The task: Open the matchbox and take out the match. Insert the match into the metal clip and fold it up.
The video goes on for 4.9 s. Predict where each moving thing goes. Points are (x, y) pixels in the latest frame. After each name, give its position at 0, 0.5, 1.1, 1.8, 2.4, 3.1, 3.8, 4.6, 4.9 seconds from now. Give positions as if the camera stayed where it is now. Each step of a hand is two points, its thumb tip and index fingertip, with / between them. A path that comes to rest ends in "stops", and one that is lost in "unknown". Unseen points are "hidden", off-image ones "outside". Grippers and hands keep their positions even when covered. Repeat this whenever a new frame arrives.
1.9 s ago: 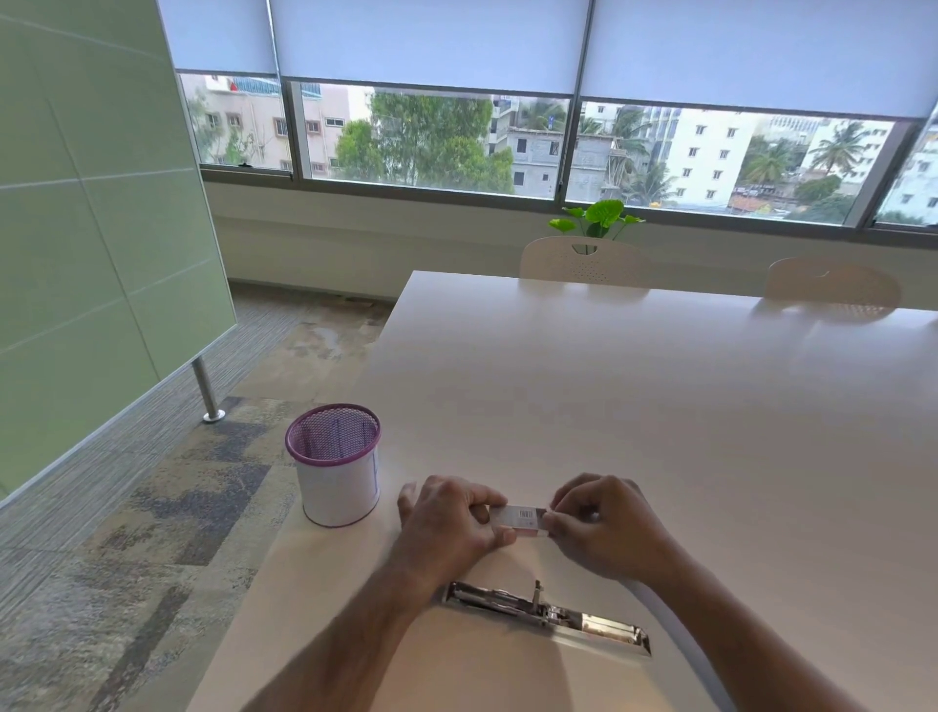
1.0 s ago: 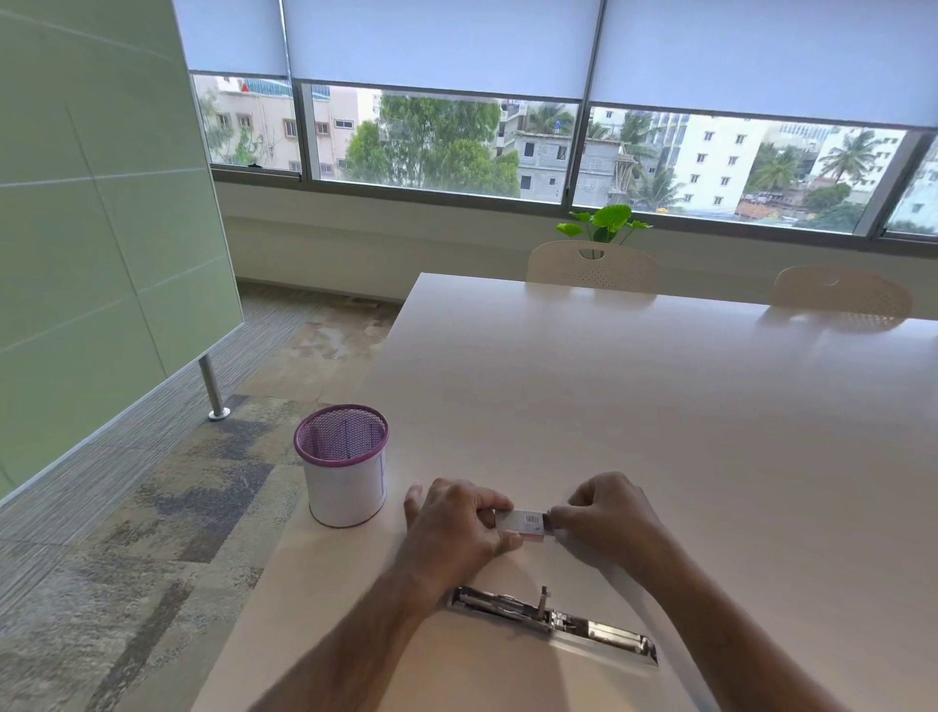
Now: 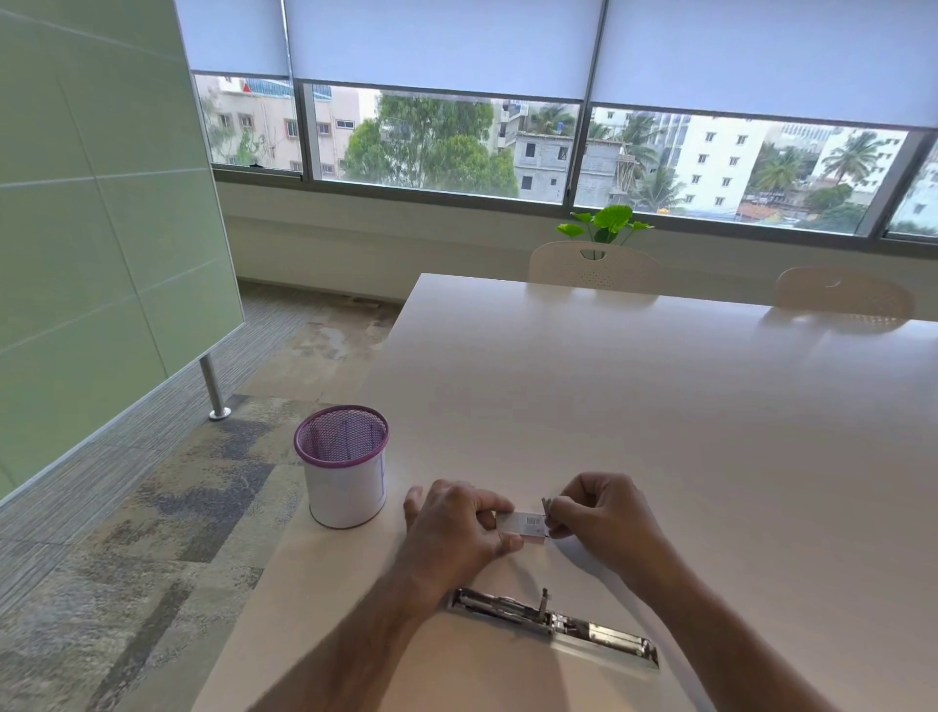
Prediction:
thin strip of staples: (547, 506) (541, 504) (541, 494) (537, 513) (541, 570) (588, 502) (581, 508) (572, 521) (562, 520)
blue and metal stapler: (551, 622) (551, 622) (551, 622) (551, 622) (551, 622) (566, 550) (563, 520) stops
left hand: (524, 526)/(514, 491) (525, 527)/(513, 489) (542, 495)/(546, 488) (534, 509)/(541, 493) (521, 652)/(523, 593) (543, 547)/(540, 517) (553, 520)/(556, 501) (559, 529)/(559, 511) (554, 530)/(555, 510)
right hand: (548, 506)/(556, 521) (541, 505)/(548, 516) (542, 504)/(554, 514) (539, 536)/(530, 516) (532, 584)/(548, 578) (587, 522)/(588, 515) (573, 531)/(585, 521) (566, 546)/(573, 525) (560, 541)/(565, 523)

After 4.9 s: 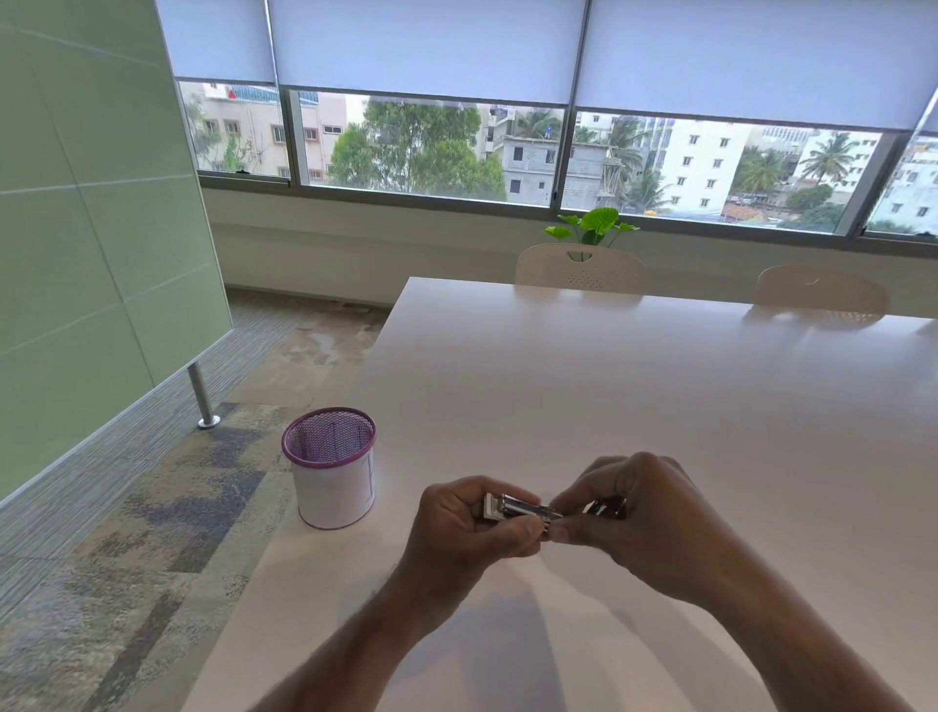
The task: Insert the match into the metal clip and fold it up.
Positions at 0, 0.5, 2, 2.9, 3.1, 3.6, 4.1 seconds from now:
blue and metal stapler: (548, 514) (559, 500) (573, 533) (547, 528) (520, 538) (486, 562) (483, 561)
left hand: (536, 522)/(537, 503) (525, 499)/(526, 482) (533, 541)/(533, 519) (490, 461)/(532, 492) (437, 455)/(527, 468) (420, 450)/(497, 522) (429, 450)/(491, 526)
right hand: (542, 533)/(546, 515) (571, 531)/(570, 493) (629, 543)/(592, 511) (529, 537)/(528, 539) (505, 547)/(497, 553) (468, 574)/(458, 563) (465, 572)/(453, 568)

